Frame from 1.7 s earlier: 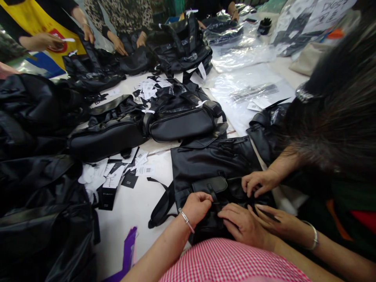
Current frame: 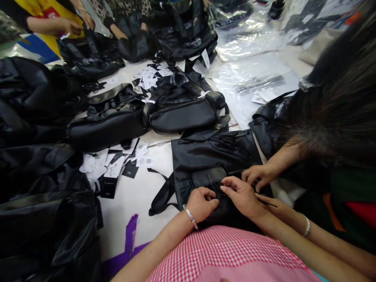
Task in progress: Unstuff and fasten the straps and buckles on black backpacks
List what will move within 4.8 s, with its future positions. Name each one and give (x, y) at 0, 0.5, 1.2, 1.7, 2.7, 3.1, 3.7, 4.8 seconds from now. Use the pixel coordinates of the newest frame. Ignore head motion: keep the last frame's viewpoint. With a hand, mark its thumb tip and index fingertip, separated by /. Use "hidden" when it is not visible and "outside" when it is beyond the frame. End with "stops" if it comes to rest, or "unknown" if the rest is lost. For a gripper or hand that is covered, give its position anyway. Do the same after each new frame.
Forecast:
black leather backpack: (217, 177) (218, 177) (217, 178) (218, 178) (220, 180) (219, 182) (215, 187) (223, 192)
left hand: (218, 201)/(217, 198) (213, 200)/(217, 198) (212, 199)/(218, 195) (216, 193)/(214, 205) (207, 190)/(208, 185) (188, 187)/(186, 200) (196, 196)/(195, 199) (190, 204)/(189, 211)
right hand: (223, 186)/(222, 183) (225, 197)/(222, 196) (231, 204)/(220, 196) (229, 200)/(221, 194) (225, 215)/(224, 219) (226, 212)/(220, 210) (218, 209)/(218, 192) (219, 216)/(213, 196)

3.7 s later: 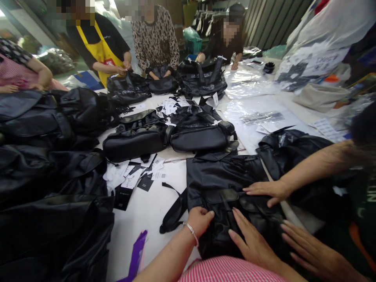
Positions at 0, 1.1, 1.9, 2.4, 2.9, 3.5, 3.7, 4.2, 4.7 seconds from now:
black leather backpack: (230, 205) (238, 211) (234, 210) (233, 206) (233, 207) (237, 217) (241, 222) (243, 225) (232, 213)
left hand: (212, 212)/(211, 217) (206, 221)/(203, 230) unknown
right hand: (234, 228)/(233, 211) (237, 234)/(229, 214) (239, 175)/(235, 178) (235, 186)/(226, 188) (234, 184)/(221, 189) (228, 184)/(228, 189) (226, 183)/(227, 188) (227, 180)/(227, 185) (239, 176)/(235, 182)

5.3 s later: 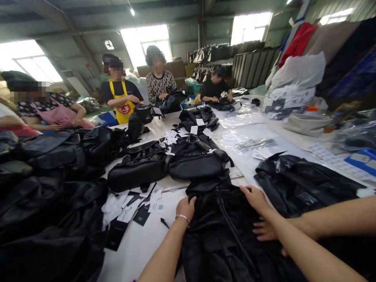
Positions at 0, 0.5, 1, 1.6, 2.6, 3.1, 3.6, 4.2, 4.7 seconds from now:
black leather backpack: (226, 235) (224, 232) (217, 234) (223, 233) (235, 262) (237, 268) (240, 266) stops
left hand: (195, 197)/(193, 201) (193, 196)/(191, 198) (188, 201)/(183, 196) (200, 182)/(203, 183) (208, 243)/(211, 225) (217, 222)/(220, 222) (219, 225)/(218, 230) (220, 226)/(217, 233) (220, 226)/(215, 234)
right hand: (240, 187)/(241, 190) (242, 204)/(239, 198) unknown

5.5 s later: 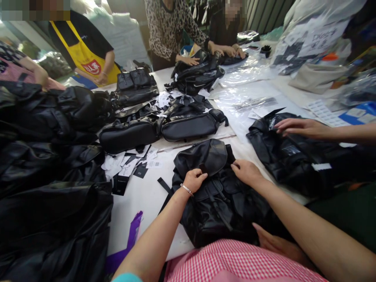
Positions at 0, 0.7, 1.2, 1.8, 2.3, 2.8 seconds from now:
black leather backpack: (220, 199) (222, 198) (218, 199) (217, 199) (214, 199) (212, 200)
left hand: (207, 174)/(203, 180) (192, 151)/(190, 156) (206, 170)/(205, 173) (170, 154)/(165, 155) (192, 182)/(191, 185) (175, 184)/(175, 191)
right hand: (233, 166)/(233, 167) (215, 196)/(209, 186) (223, 178)/(219, 174) (222, 178)/(224, 183) (216, 167)/(215, 165) (211, 185)/(208, 186)

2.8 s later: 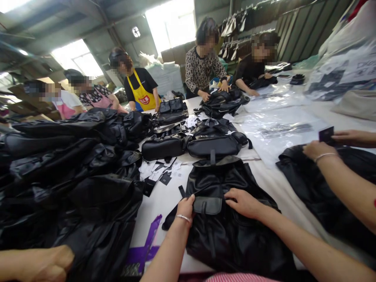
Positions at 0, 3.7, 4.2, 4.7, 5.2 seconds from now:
black leather backpack: (228, 217) hidden hidden hidden (203, 172)
small black buckle: hidden hidden hidden (142, 128) (161, 158)
left hand: (195, 193)/(194, 200) (153, 127)/(154, 126) (152, 135)/(152, 134) (142, 130)/(143, 127) (161, 153)/(163, 155)

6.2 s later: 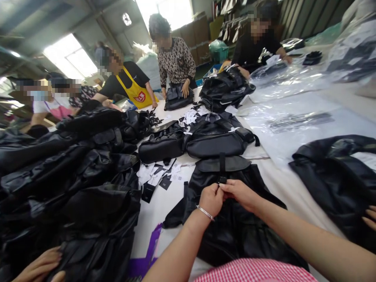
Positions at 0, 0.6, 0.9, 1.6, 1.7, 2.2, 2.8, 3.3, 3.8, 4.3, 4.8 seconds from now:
black leather backpack: (235, 213) (235, 217) (236, 220) stops
small black buckle: (223, 181) (224, 193) (227, 193) (233, 191) (233, 191) (230, 196) (229, 197) (228, 198) hidden hidden hidden
left hand: (223, 186)/(225, 195) (224, 211)/(220, 214) (228, 216)/(220, 215) (230, 207)/(231, 204) (231, 207)/(231, 205) (229, 207)/(229, 207) (227, 205)/(226, 205) (228, 213)/(229, 210) (225, 211)/(226, 208) (219, 199)/(219, 191) (229, 202)/(228, 197)
right hand: (220, 186)/(223, 192) (225, 191)/(225, 194) (238, 195)/(240, 194) (231, 193)/(231, 191) (231, 193)/(230, 189) (229, 193)/(229, 190) (231, 198)/(229, 195) (233, 197)/(229, 193) (232, 189)/(231, 193) (234, 187)/(234, 188) (225, 180)/(226, 181)

